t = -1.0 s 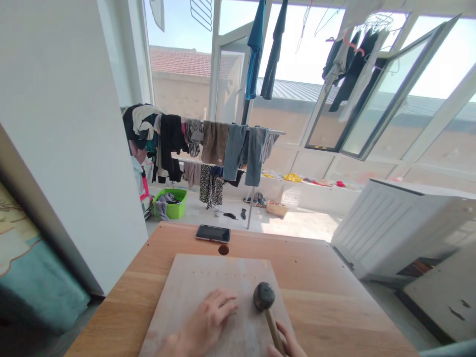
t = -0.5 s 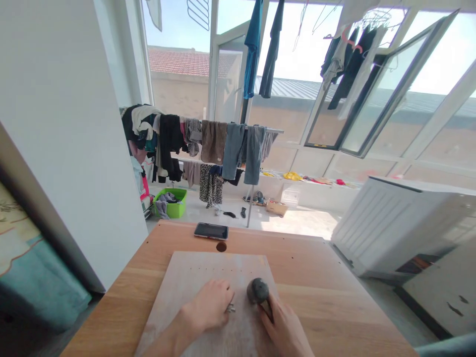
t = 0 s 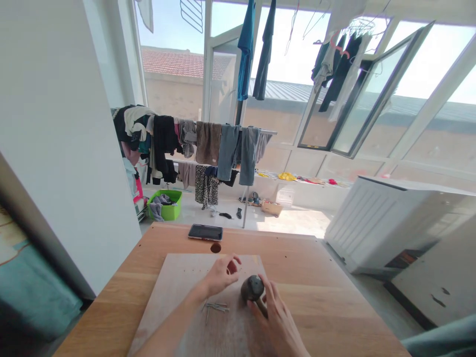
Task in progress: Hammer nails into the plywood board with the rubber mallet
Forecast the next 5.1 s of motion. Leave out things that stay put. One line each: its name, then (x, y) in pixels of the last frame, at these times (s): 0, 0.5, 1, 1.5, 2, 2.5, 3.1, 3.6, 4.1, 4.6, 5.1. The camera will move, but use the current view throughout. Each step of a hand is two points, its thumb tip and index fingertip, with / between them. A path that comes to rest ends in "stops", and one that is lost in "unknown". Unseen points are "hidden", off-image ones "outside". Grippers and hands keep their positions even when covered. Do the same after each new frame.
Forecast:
rubber mallet: (260, 303) (261, 303) (264, 283) (265, 284) (266, 286) (267, 286) (266, 286) (267, 287) (269, 285) stops
steel nail: (239, 270) (241, 276) (245, 269) (244, 269) (244, 272) (245, 271) (236, 254) (244, 266) (247, 270) stops
left hand: (236, 277)/(241, 268) (241, 275)/(243, 276) (244, 270)/(246, 271) (245, 268)/(246, 271) (243, 273)/(246, 273) (243, 273)/(249, 274) (235, 254)/(237, 253) (244, 269)/(244, 268) (246, 270)/(247, 269) (246, 269)/(247, 271) (244, 271)/(251, 267)
right hand: (255, 300)/(256, 278) (255, 298)/(253, 294) (259, 277)/(259, 273) (260, 279)/(260, 274) (262, 284)/(262, 275) (262, 284)/(262, 276) stops

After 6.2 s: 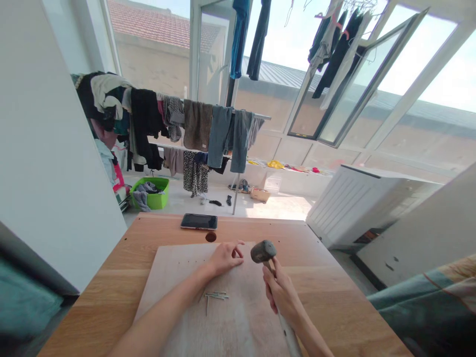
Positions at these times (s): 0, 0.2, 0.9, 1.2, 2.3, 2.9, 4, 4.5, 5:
rubber mallet: (271, 269) (268, 281) (267, 282) (267, 282) hidden (262, 293) (259, 286) (243, 272) (257, 295)
steel nail: hidden hidden (225, 281) (233, 255) stops
steel nail: hidden hidden hidden hidden hidden (226, 301) (224, 259) stops
left hand: (242, 262)/(246, 245) (228, 275)/(229, 266) (220, 283)/(229, 284) (233, 256)/(235, 252) (231, 260)/(234, 248) (219, 309)/(221, 307) (222, 260)/(227, 252) (221, 262)/(225, 250) (226, 306)/(227, 303)
right hand: (261, 265)/(260, 258) (260, 279)/(261, 267) stops

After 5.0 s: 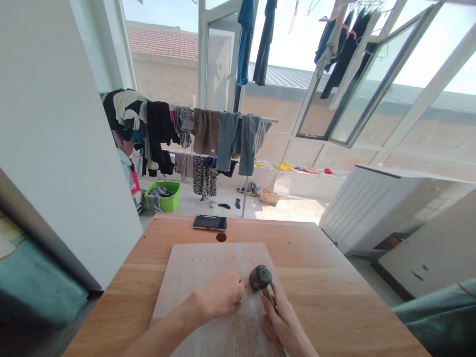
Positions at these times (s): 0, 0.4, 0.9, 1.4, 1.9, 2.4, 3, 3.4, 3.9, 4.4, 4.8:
rubber mallet: (269, 294) (269, 293) (268, 293) (235, 266) (262, 288) (262, 288) (262, 289) (262, 289) (257, 282) (230, 264) (252, 288)
steel nail: (240, 299) (229, 257) (225, 258) stops
steel nail: hidden hidden hidden hidden (240, 297) (223, 254) (217, 256) stops
left hand: (238, 301)/(239, 300) (228, 264)/(230, 264) (224, 259)/(226, 254) (223, 259)/(227, 250) (238, 303)/(242, 300) (224, 256)/(228, 255) (217, 257)/(217, 257) (215, 256)/(217, 256) (215, 259)/(217, 258) (214, 260)/(220, 246) (214, 280)/(217, 269)
right hand: (265, 293)/(262, 278) (264, 293)/(263, 276) (263, 292)/(263, 277) (233, 263)/(233, 247) (257, 289)/(256, 275) (257, 288)/(258, 274) (257, 289)/(259, 273) (258, 288)/(259, 272) (251, 281)/(253, 267) (226, 264)/(226, 249) (248, 287)/(248, 272)

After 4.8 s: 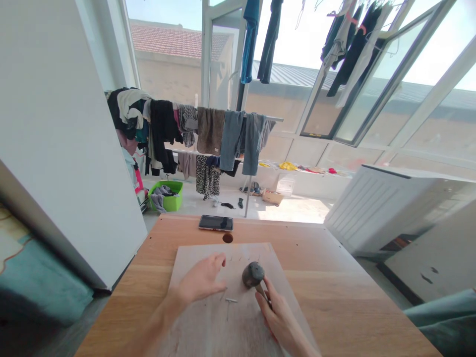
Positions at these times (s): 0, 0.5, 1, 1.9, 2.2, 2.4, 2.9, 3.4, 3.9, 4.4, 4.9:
rubber mallet: (260, 291) (260, 290) (261, 290) (260, 290) (250, 280) (233, 266) (253, 289) (255, 290) (254, 289) (254, 289) (226, 267)
steel nail: (223, 285) (222, 275) (215, 257) stops
steel nail: (231, 300) (231, 300) (231, 300) (231, 300) (231, 300) (231, 300) (231, 300) (226, 297) (204, 260) (208, 260) (207, 261)
left hand: (222, 282)/(225, 271) (214, 278)/(223, 277) (214, 260)/(217, 253) (213, 261)/(218, 251) (213, 262)/(218, 251) (213, 262)/(218, 251) (217, 264)/(217, 261) (220, 297)/(225, 297) (199, 262)/(204, 265) (207, 260)/(210, 261) (206, 262)/(212, 253)
right hand: (257, 290)/(256, 275) (258, 290)/(255, 273) (256, 291)/(255, 274) (256, 292)/(257, 273) (246, 280)/(246, 264) (228, 266)/(229, 247) (249, 290)/(250, 274) (251, 291)/(252, 275) (252, 289)/(252, 275) (250, 291)/(250, 276) (221, 265)/(221, 249)

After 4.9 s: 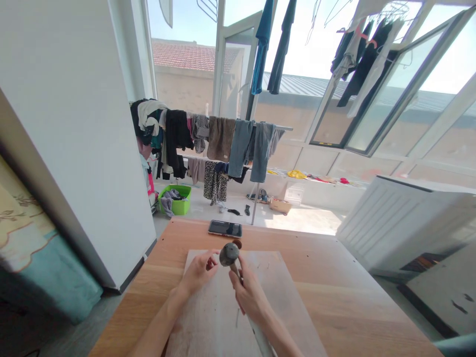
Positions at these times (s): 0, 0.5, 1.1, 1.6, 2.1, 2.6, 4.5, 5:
rubber mallet: (236, 273) (254, 295) (264, 308) (265, 308) (253, 304) (227, 272) (304, 324) (304, 324)
plywood board: (236, 305) (236, 305) (236, 305) (236, 305) (236, 305) (236, 305) hidden (335, 310)
steel nail: (237, 318) (237, 318) (243, 313) (209, 265) (209, 266) (210, 266) (267, 263) (267, 263)
left hand: (216, 267)/(221, 258) (222, 269)/(224, 265) (245, 320)/(248, 319) (207, 266)/(210, 266) (207, 267)/(210, 267) (207, 268)/(211, 261) unknown
right hand: (231, 270)/(231, 255) (251, 294)/(252, 278) (262, 309)/(259, 294) (264, 310)/(264, 295) (251, 304)/(252, 289) (222, 272)/(225, 255) unknown

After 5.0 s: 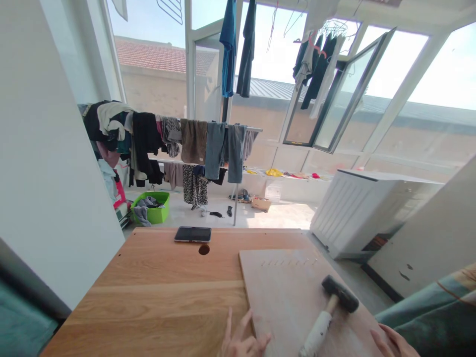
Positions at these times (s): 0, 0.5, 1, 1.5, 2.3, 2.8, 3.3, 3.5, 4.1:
plywood board: (299, 301) (265, 304) (229, 306) stops
steel nail: (316, 263) (316, 263) (250, 268) hidden hidden hidden hidden hidden hidden
steel nail: (262, 265) (262, 265) (198, 269) hidden hidden hidden hidden hidden hidden

